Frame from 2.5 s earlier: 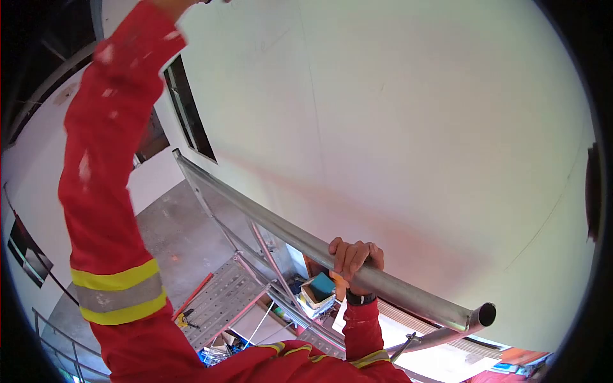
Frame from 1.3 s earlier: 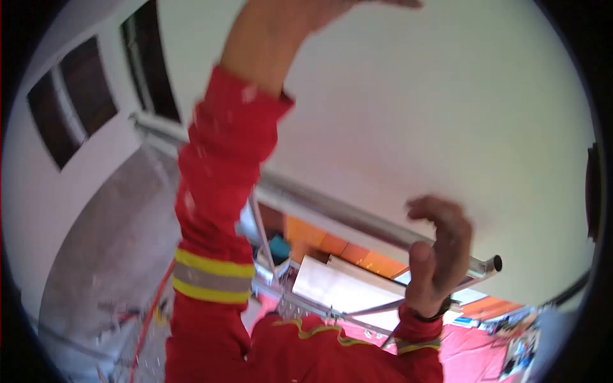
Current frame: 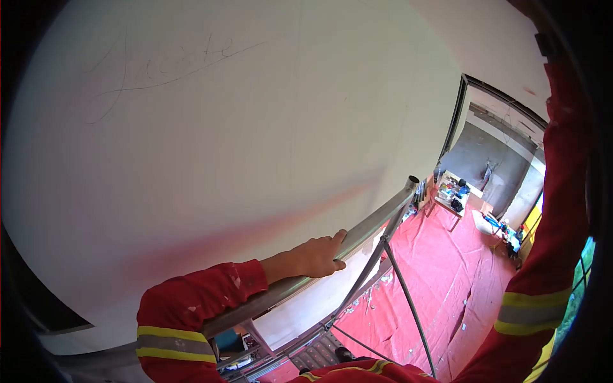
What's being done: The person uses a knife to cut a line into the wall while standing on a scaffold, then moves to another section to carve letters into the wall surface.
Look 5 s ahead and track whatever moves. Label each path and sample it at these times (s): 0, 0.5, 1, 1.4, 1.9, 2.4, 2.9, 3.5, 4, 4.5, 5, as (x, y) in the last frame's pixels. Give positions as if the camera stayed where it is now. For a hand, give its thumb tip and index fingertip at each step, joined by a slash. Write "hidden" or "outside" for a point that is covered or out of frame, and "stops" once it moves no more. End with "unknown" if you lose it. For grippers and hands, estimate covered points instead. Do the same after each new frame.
utility knife with long blade: hidden hidden hidden (351, 4) (345, 16) (341, 27) (341, 37) (328, 15) (309, 12) (305, 11) (315, 20)
right hand: outside outside outside outside outside (342, 35)/(337, 18) (340, 47)/(340, 36) (328, 20)/(327, 15) (307, 9)/(312, 9) (299, 9)/(305, 13) (310, 20)/(317, 13)

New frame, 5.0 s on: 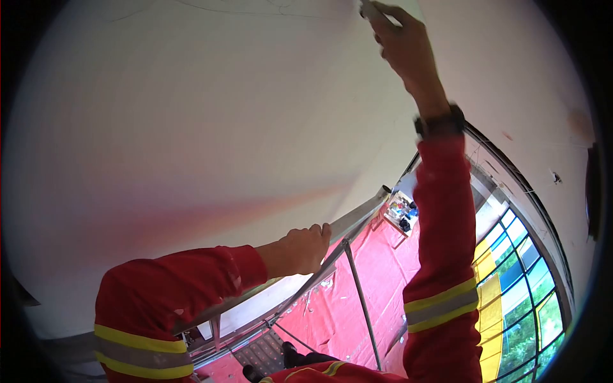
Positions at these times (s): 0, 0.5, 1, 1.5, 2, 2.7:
utility knife with long blade: (374, 14) (385, 34) (394, 43) (371, 17) (361, 11) (394, 52)
left hand: (317, 258)/(323, 225) (315, 258)/(325, 226) (321, 258)/(330, 227) (314, 139)/(328, 110) (299, 106)/(305, 64) (297, 105)/(306, 65)
right hand: (373, 12)/(374, 9) (383, 35)/(380, 28) (391, 42)/(387, 36) (377, 24)/(376, 12) (366, 12)/(366, 6) (391, 56)/(389, 39)

